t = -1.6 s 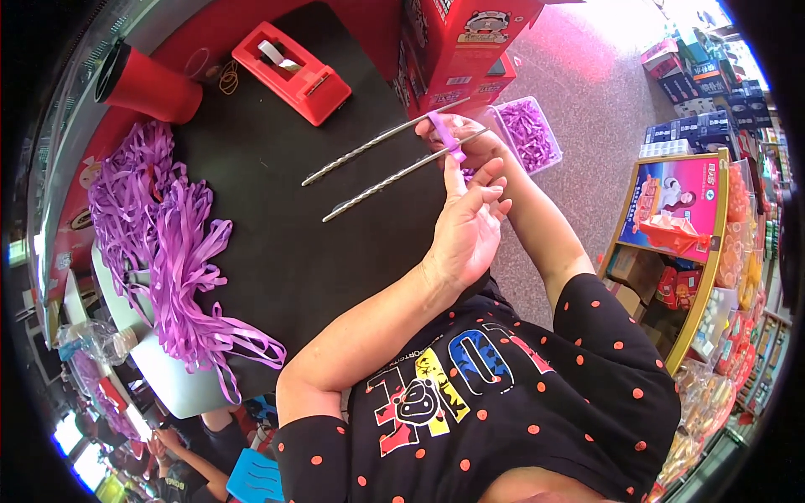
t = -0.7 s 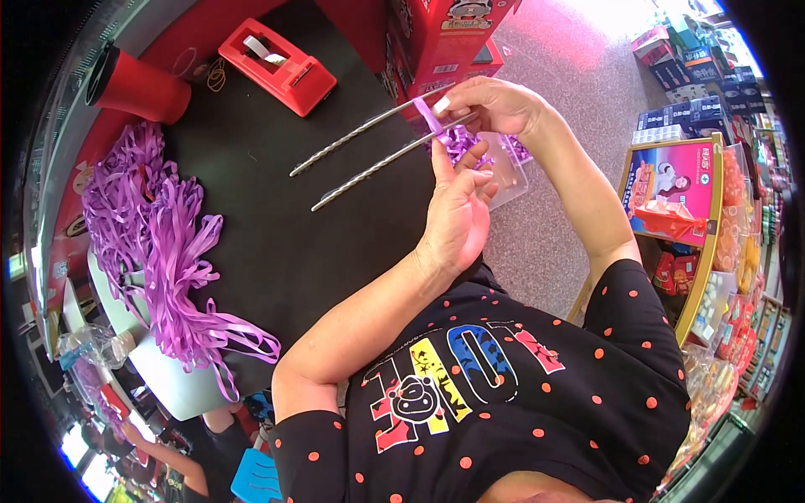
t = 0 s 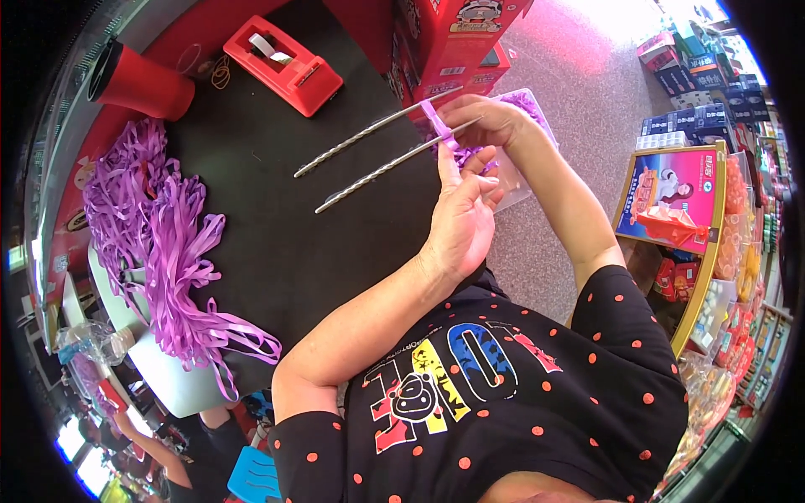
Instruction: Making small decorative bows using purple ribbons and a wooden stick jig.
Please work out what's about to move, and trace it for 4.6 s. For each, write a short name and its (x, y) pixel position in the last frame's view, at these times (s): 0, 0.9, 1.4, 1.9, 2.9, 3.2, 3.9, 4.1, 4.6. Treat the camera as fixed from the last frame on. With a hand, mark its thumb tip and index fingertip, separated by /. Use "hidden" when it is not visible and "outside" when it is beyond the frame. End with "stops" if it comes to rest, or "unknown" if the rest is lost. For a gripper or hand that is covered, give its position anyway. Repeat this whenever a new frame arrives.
purple ribbon: hidden hidden hidden hidden hidden (194, 268) (125, 439) (264, 501) (544, 244)
left hand: (492, 183)/(452, 133) (495, 182)/(456, 133) (499, 188)/(454, 126) (511, 173)/(473, 128) (208, 270)/(198, 260) (193, 270)/(183, 261) unknown
right hand: (443, 120)/(433, 124) (469, 101)/(473, 100) (445, 118)/(456, 114) (468, 87)/(470, 72) (505, 120)/(502, 110) (539, 154)/(529, 147) (546, 158)/(535, 142) (544, 201)/(516, 160) (615, 191)/(590, 180)

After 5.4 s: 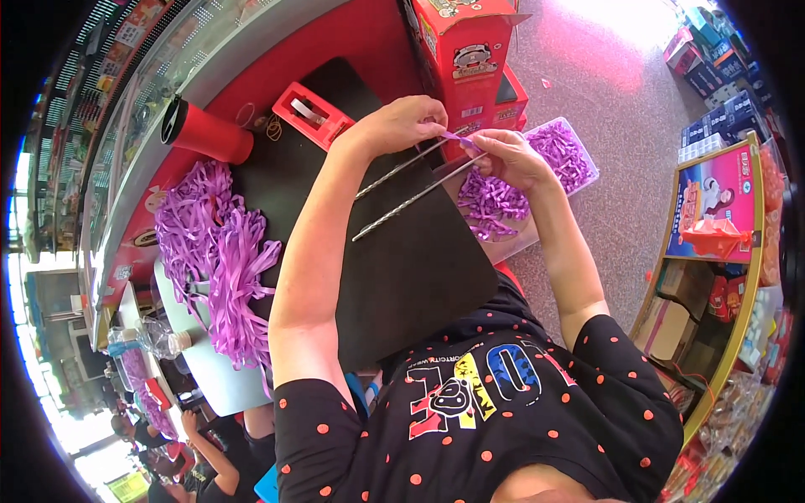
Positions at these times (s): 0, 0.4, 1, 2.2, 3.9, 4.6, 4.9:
purple ribbon: (460, 140) (443, 141) (440, 154) (444, 159) (468, 202) (496, 228) (500, 226)
left hand: (446, 132)/(439, 129) (432, 135)/(430, 130) (431, 145)/(428, 141) (430, 150)/(426, 144) (429, 145)/(425, 140) (429, 139)/(427, 135) (430, 136)/(428, 134)
right hand: (478, 137)/(465, 144) (455, 148)/(451, 150) (448, 160)/(444, 158) (457, 165)/(454, 159) (504, 268)/(504, 261) (542, 320)/(549, 316) (544, 321)/(550, 307)

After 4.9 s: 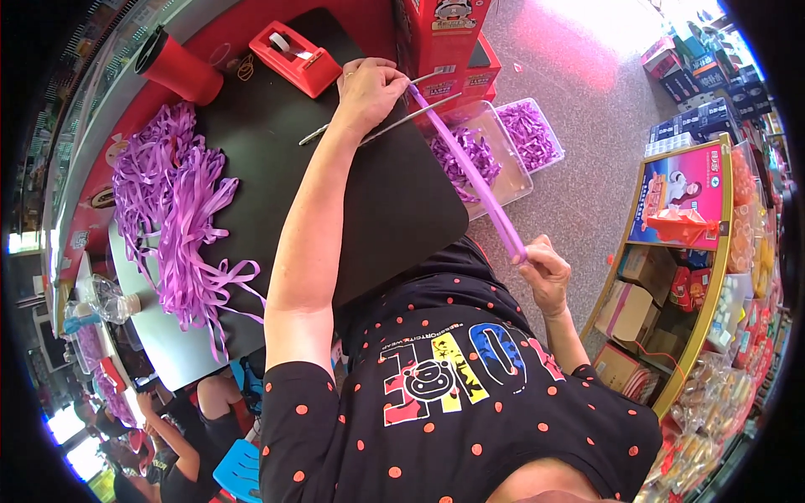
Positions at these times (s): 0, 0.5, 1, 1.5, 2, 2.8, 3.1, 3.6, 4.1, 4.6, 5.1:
purple ribbon: (469, 171) (495, 154) (387, 44) (424, 106) (441, 138) (418, 70) (408, 83) (424, 104) (420, 99) stops
left hand: (404, 82)/(402, 81) (406, 80)/(405, 81) (409, 97)/(409, 88) (403, 98)/(408, 87) (401, 97)/(404, 86) (405, 95)/(407, 87) (401, 95)/(386, 71) (400, 90)/(392, 72) (457, 135)/(475, 146) (422, 107)/(455, 101) (421, 108)/(448, 105)
right hand: (515, 273)/(520, 259) (604, 259)/(601, 208) outside (392, 51)/(378, 57) (502, 177)/(486, 163) (456, 3)/outside (417, 20)/(396, 24) (463, 108)/(441, 107) (445, 92)/(440, 90) (447, 82)/(445, 80) (334, 26)/(335, 25)

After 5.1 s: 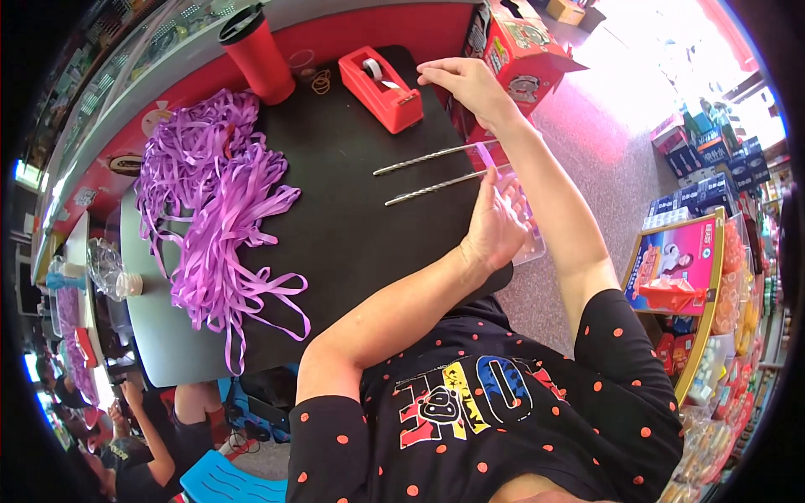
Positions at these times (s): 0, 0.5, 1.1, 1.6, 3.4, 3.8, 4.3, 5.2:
small piece of tape: hidden (390, 79) (408, 96) (420, 110) (481, 158) (480, 160) hidden hidden
left hand: (487, 167)/(500, 167) (491, 164)/(511, 168) (495, 162)/(512, 160) (496, 165)/(517, 161) (526, 190)/(500, 167) (526, 190)/(505, 168) (523, 200)/(501, 167) (522, 212)/(489, 180)
right hand: (428, 71)/(425, 69) (394, 78)/(404, 86) (417, 97)/(421, 102) (425, 104)/(432, 107) (487, 152)/(485, 155) (484, 155)/(487, 157) (494, 147)/(489, 155) (481, 166)/(469, 171)

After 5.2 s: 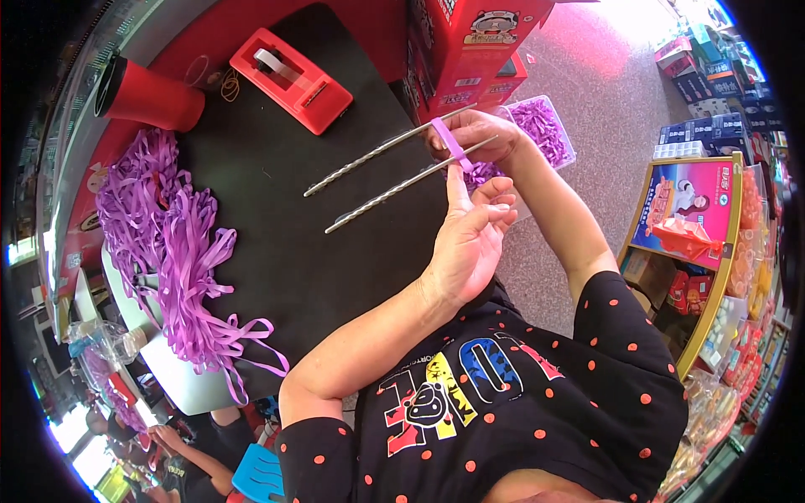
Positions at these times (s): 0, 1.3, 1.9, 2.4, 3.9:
purple ribbon: (450, 142) (449, 138) (450, 139) (447, 143) (457, 114)
left hand: (503, 211)/(462, 156) (503, 214)/(464, 143) (500, 216)/(460, 156) (502, 209)/(462, 147) (277, 323)/(275, 296)
right hand: (447, 141)/(434, 147) (454, 132)/(447, 137) (442, 146)/(443, 138) (455, 135)/(441, 130) (452, 115)/(444, 108)

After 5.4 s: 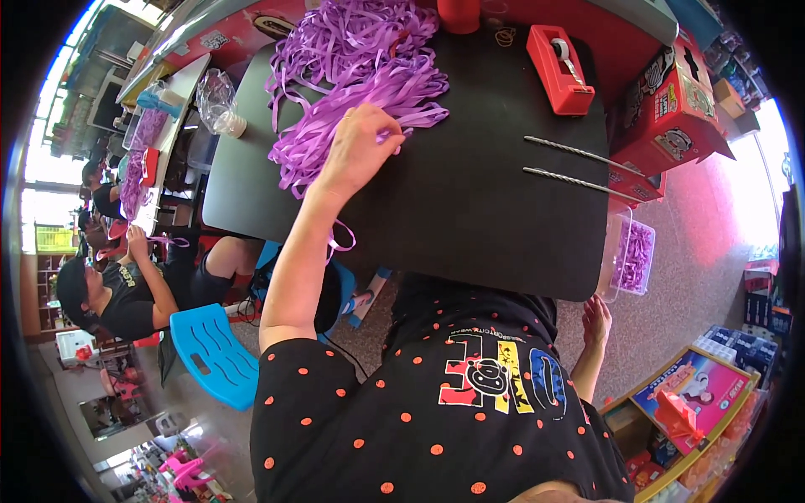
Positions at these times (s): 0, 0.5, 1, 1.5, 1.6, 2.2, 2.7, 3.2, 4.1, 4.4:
purple ribbon: (387, 135) outside (663, 284) (669, 205) (656, 191) (607, 175) (616, 183) (609, 180) (594, 195) (588, 203)
right hand: (598, 300)/(595, 294) (637, 284)/(638, 273) (709, 252)/(686, 218) (673, 230)/(671, 225) (656, 213)/(652, 207) (611, 186)/(604, 184) (620, 188)/(617, 178) (606, 177)/(603, 169) (581, 205)/(581, 201) (569, 227)/(570, 221)

